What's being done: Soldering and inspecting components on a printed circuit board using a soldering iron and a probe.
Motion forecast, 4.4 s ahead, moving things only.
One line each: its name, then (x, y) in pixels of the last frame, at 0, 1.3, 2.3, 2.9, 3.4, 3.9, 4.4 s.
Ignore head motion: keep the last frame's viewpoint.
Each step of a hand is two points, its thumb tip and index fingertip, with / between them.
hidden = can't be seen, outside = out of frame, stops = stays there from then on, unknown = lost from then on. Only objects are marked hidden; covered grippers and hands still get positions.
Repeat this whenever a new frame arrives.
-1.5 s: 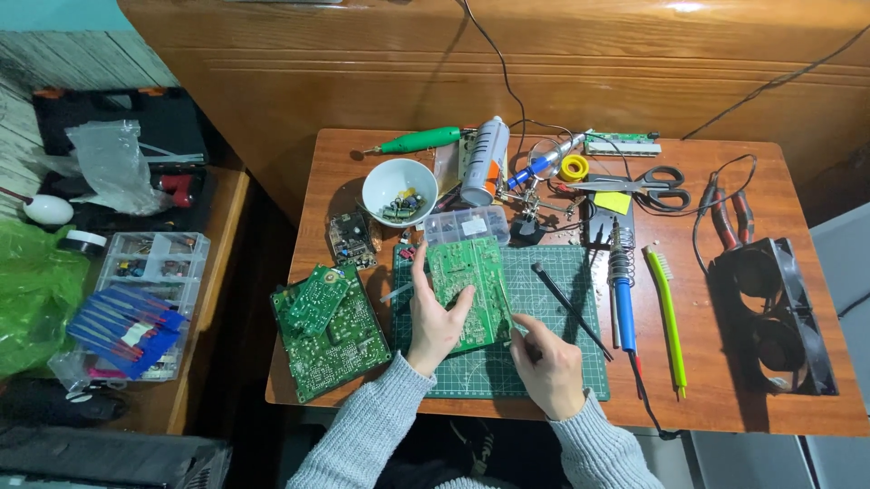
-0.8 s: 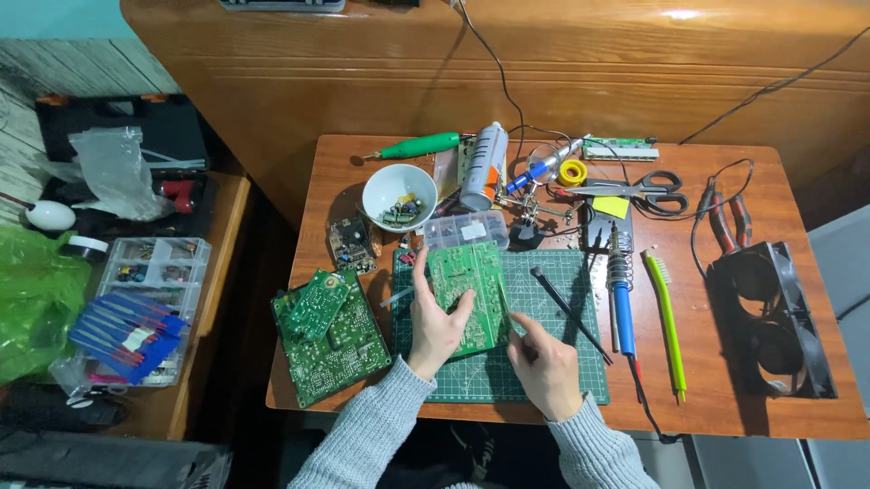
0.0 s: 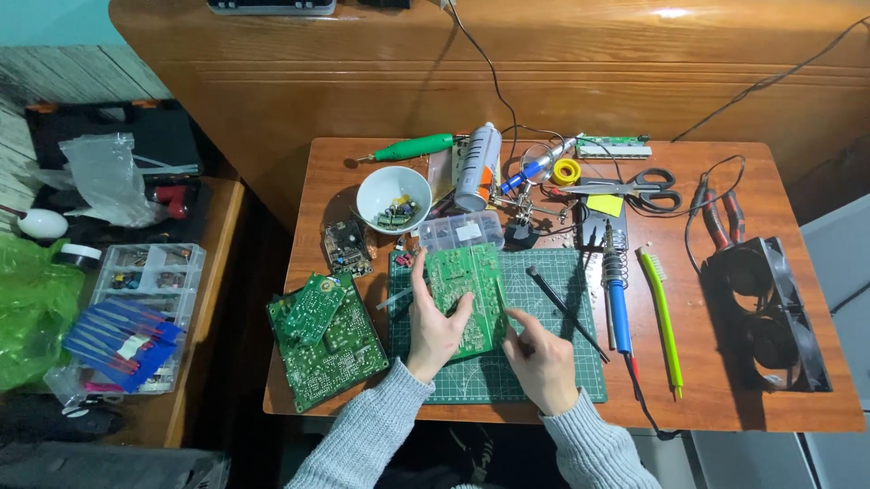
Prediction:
right hand: (507, 332)/(507, 312) (517, 333)/(510, 321) (508, 332)/(509, 317) (510, 336)/(510, 321) (513, 337)/(511, 327) stops

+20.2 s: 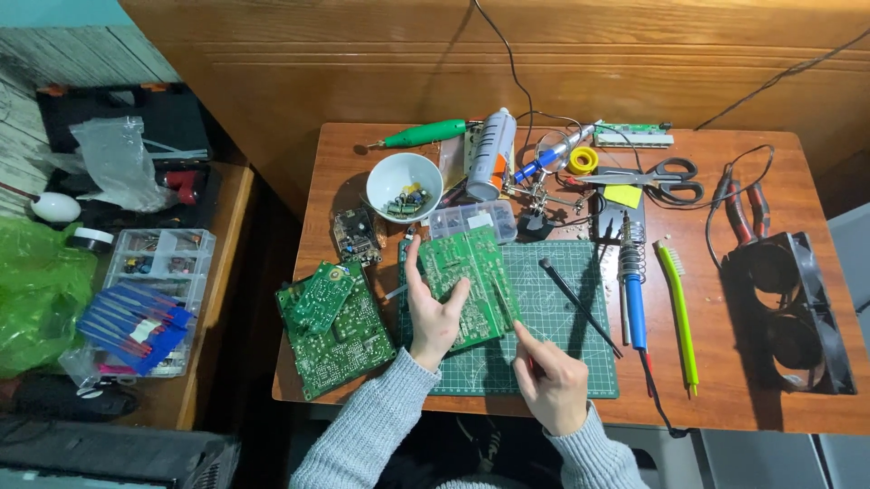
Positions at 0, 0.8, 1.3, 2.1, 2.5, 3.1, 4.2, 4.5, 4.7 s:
right hand: (522, 351)/(522, 322) (519, 349)/(521, 319) (526, 351)/(528, 324) (536, 354)/(535, 328) (530, 359)/(530, 329) (532, 361)/(533, 330) (535, 364)/(531, 338) stops

